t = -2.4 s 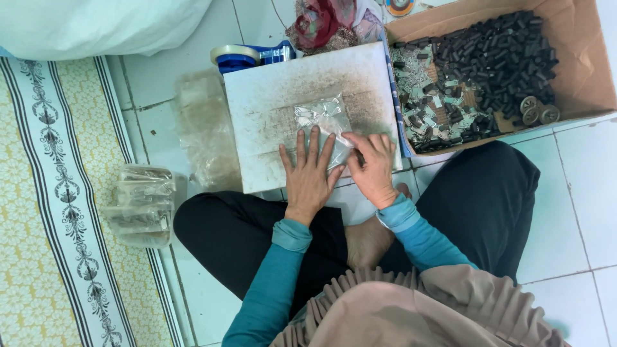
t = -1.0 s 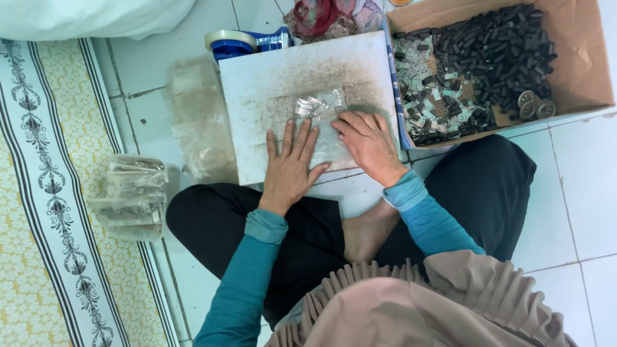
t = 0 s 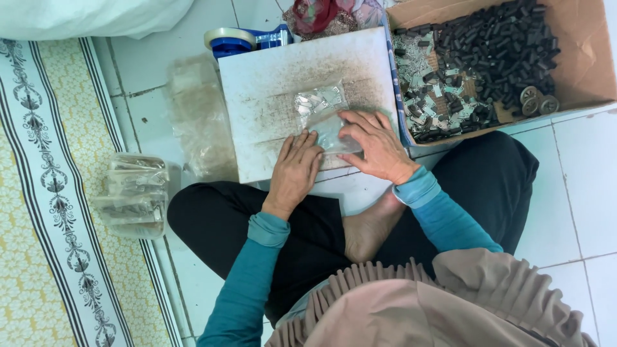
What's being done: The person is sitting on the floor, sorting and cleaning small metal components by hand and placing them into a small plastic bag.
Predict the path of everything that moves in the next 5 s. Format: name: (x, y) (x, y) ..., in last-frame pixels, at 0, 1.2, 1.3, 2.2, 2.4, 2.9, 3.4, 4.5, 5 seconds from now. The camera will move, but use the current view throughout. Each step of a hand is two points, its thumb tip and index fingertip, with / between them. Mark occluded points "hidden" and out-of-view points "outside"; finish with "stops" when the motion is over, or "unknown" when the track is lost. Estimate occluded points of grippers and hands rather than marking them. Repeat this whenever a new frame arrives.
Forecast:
small clear plastic bag of metal parts: (325, 117) (322, 109) (321, 109) (322, 110) (323, 109) (321, 108) (322, 107) (319, 103) (322, 98)
left hand: (323, 154)/(321, 148) (310, 131)/(313, 119) (309, 131)/(313, 119) (323, 141)/(315, 122) (320, 135)/(317, 120) (313, 133)/(321, 124) (305, 119)/(304, 117) (325, 116)/(332, 95) (343, 129)/(333, 97)
right hand: (339, 157)/(340, 134) (337, 125)/(341, 120) (336, 125)/(338, 117) (334, 141)/(335, 117) (335, 138)/(334, 118) (344, 129)/(332, 117) (345, 107)/(341, 108) (331, 91)/(344, 92) (334, 82)/(351, 82)

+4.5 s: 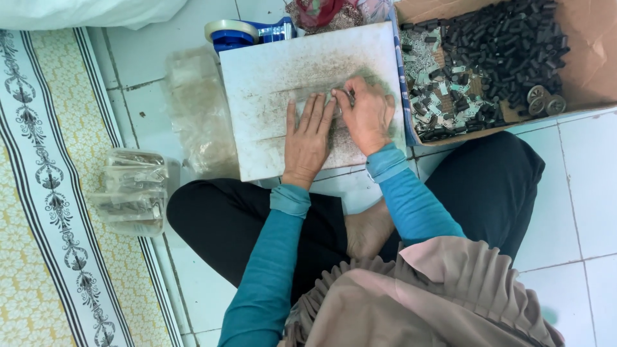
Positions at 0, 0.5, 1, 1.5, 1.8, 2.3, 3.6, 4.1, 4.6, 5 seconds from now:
left hand: (327, 119)/(335, 97) (345, 131)/(336, 98) (340, 133)/(330, 99) (336, 130)/(327, 95) (331, 128)/(328, 95) (330, 129)/(329, 96) (331, 131)/(326, 98) (326, 129)/(326, 98) (330, 131)/(314, 99) (331, 130)/(314, 99)
right hand: (334, 92)/(347, 93) (337, 83)/(354, 83) (312, 38)/(305, 31) (281, 28)/(278, 25) (280, 33)/(282, 34) (281, 28)/(285, 33) (306, 8)/(302, 7) (325, 89)/(321, 77) (330, 104)/(326, 96) (327, 102)/(330, 76)

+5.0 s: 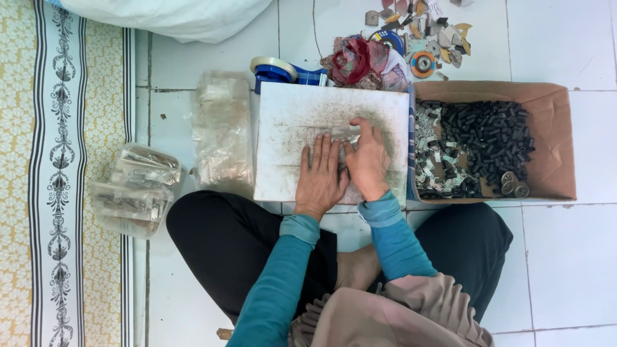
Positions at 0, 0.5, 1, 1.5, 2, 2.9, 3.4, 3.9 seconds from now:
small clear plastic bag of metal parts: (339, 145) (341, 142) (350, 143) (347, 159) (333, 172) (151, 212) (138, 199) (132, 189)
left hand: (345, 168)/(337, 138) (345, 168)/(339, 139) (341, 161)/(340, 141) (344, 170)/(334, 155) (328, 172)/(319, 174) (142, 213)/(121, 208) (152, 213)/(127, 202) (162, 194)/(139, 177)
right hand: (345, 144)/(353, 122) (346, 146)/(356, 124) (363, 161)/(356, 135) (358, 158)/(362, 149) (353, 161)/(350, 152) (185, 228)/(161, 211) (175, 230)/(164, 216) (192, 216)/(188, 212)

